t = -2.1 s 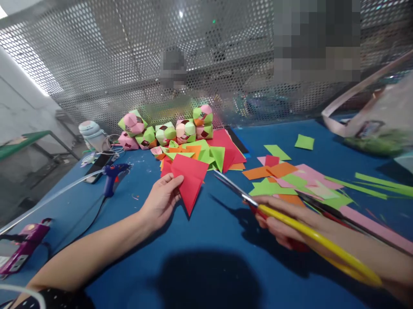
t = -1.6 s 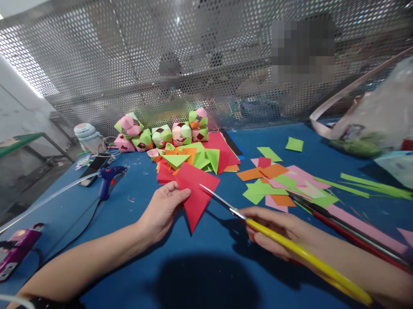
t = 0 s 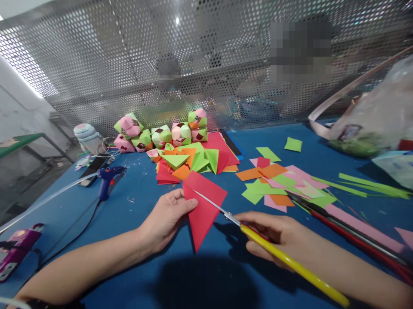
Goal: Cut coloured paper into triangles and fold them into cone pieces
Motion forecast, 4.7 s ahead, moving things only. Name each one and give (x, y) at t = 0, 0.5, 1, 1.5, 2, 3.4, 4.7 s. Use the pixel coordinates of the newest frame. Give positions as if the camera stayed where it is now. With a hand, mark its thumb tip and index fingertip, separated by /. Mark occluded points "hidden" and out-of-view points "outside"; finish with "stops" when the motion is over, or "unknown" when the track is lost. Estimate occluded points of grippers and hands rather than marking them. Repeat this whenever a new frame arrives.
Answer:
red folded paper sheet: (202, 208) (208, 219) (210, 232) (185, 204) (182, 198) (194, 210) (195, 215)
scissors with yellow and red handles: (259, 239) (258, 242) (256, 244) (257, 231) (310, 218) (288, 204) (288, 204)
red rectangular paper strip: hidden hidden (216, 197) (227, 224) (227, 224) (236, 216) (270, 175)
left hand: (201, 200)/(199, 197) (207, 209)/(208, 204) (210, 217)/(213, 209) (190, 192)/(187, 192) (187, 187)/(181, 187) (195, 198)/(191, 200) (198, 200)/(195, 201)
right hand: (242, 245)/(228, 228) (239, 250)/(225, 227) (236, 250)/(223, 228) (245, 235)/(233, 214) (305, 220)/(298, 213) (251, 220)/(240, 214) (269, 183)/(275, 183)

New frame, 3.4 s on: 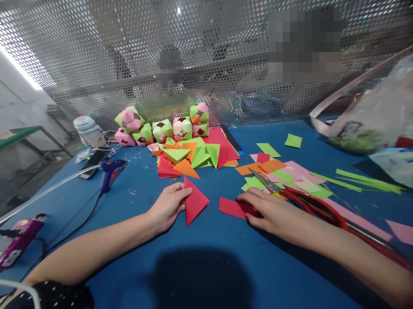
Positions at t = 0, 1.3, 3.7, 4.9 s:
red folded paper sheet: (195, 202) (196, 206) (202, 202) (204, 207)
scissors with yellow and red handles: (288, 195) (288, 195) (247, 212) (245, 222)
red rectangular paper strip: (235, 208) (269, 168) (276, 174) (276, 174)
right hand: (249, 212)/(238, 206) (269, 176)/(274, 176) (240, 223)/(228, 205) (232, 233)/(223, 224)

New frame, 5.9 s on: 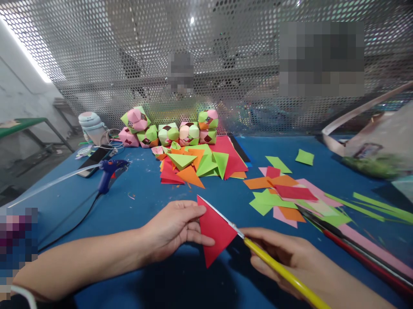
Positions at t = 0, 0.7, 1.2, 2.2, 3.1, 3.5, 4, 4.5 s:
red folded paper sheet: (217, 232) (218, 233) (211, 217) (213, 228) (205, 211) (209, 208) (207, 209) (209, 215)
scissors with yellow and red handles: (262, 253) (265, 245) (277, 235) (295, 220) stops
left hand: (207, 208)/(214, 216) (212, 211)/(210, 218) (207, 213)/(205, 210) (214, 207)/(212, 212) (201, 211)/(207, 199) (204, 209)/(208, 196) (200, 208)/(203, 199) (197, 212)/(204, 207)
right hand: (242, 261)/(229, 244) (249, 246)/(239, 228) unknown

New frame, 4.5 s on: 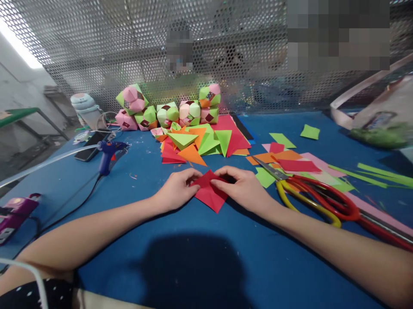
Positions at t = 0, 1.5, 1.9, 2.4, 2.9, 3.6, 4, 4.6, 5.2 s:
left hand: (198, 187)/(204, 182) (191, 187)/(194, 189) (192, 187)/(196, 189) (191, 187)/(196, 190) (191, 186)/(196, 191) (190, 187)/(194, 190) (191, 187)/(193, 190) (192, 185)/(194, 190) (205, 201)/(213, 205)
right hand: (214, 181)/(212, 181) (220, 197)/(212, 200) (221, 197)/(214, 203) (220, 196)/(217, 204) (220, 196)/(216, 203) (220, 195)/(218, 203) (222, 197)/(218, 204) (222, 197)/(221, 206) (221, 197)/(221, 206)

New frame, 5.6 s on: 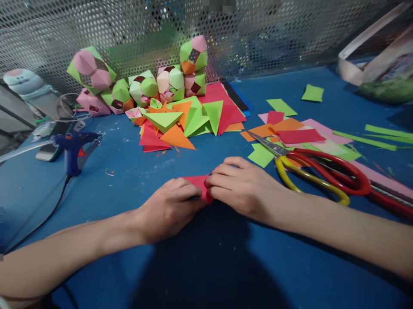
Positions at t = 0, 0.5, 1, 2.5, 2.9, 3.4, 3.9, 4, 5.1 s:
red folded paper sheet: (201, 187) (207, 187) (190, 180) (208, 189) (207, 174) (205, 183) (205, 191) (206, 192) (198, 176)
left hand: (200, 207)/(208, 208) (208, 216)/(206, 209) (215, 222)/(210, 208) (198, 187)/(198, 182) (197, 176)/(193, 176) (185, 179)/(191, 180) (183, 185)/(201, 177) (185, 184)/(201, 178) (187, 164)/(187, 161)
right hand: (213, 187)/(215, 197) (224, 176)/(223, 182) (217, 196)/(198, 180) (209, 200)/(212, 162) (216, 174)/(215, 145) (220, 178)/(206, 165) (218, 182)/(201, 173) (218, 183)/(201, 174) (205, 162)/(206, 166)

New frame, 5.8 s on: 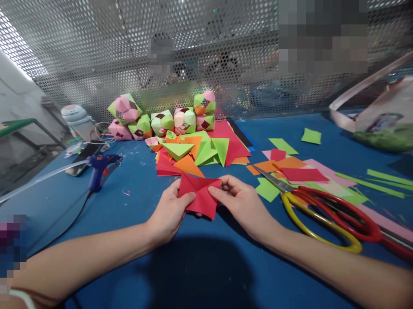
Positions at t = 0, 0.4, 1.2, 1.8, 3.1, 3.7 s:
red folded paper sheet: (199, 194) (202, 198) (203, 200) (195, 192) (201, 202) (203, 204)
left hand: (201, 192)/(200, 186) (203, 196)/(201, 186) (201, 195)/(207, 188) (191, 188)/(183, 184) (201, 196)/(200, 188) (201, 200)/(200, 191)

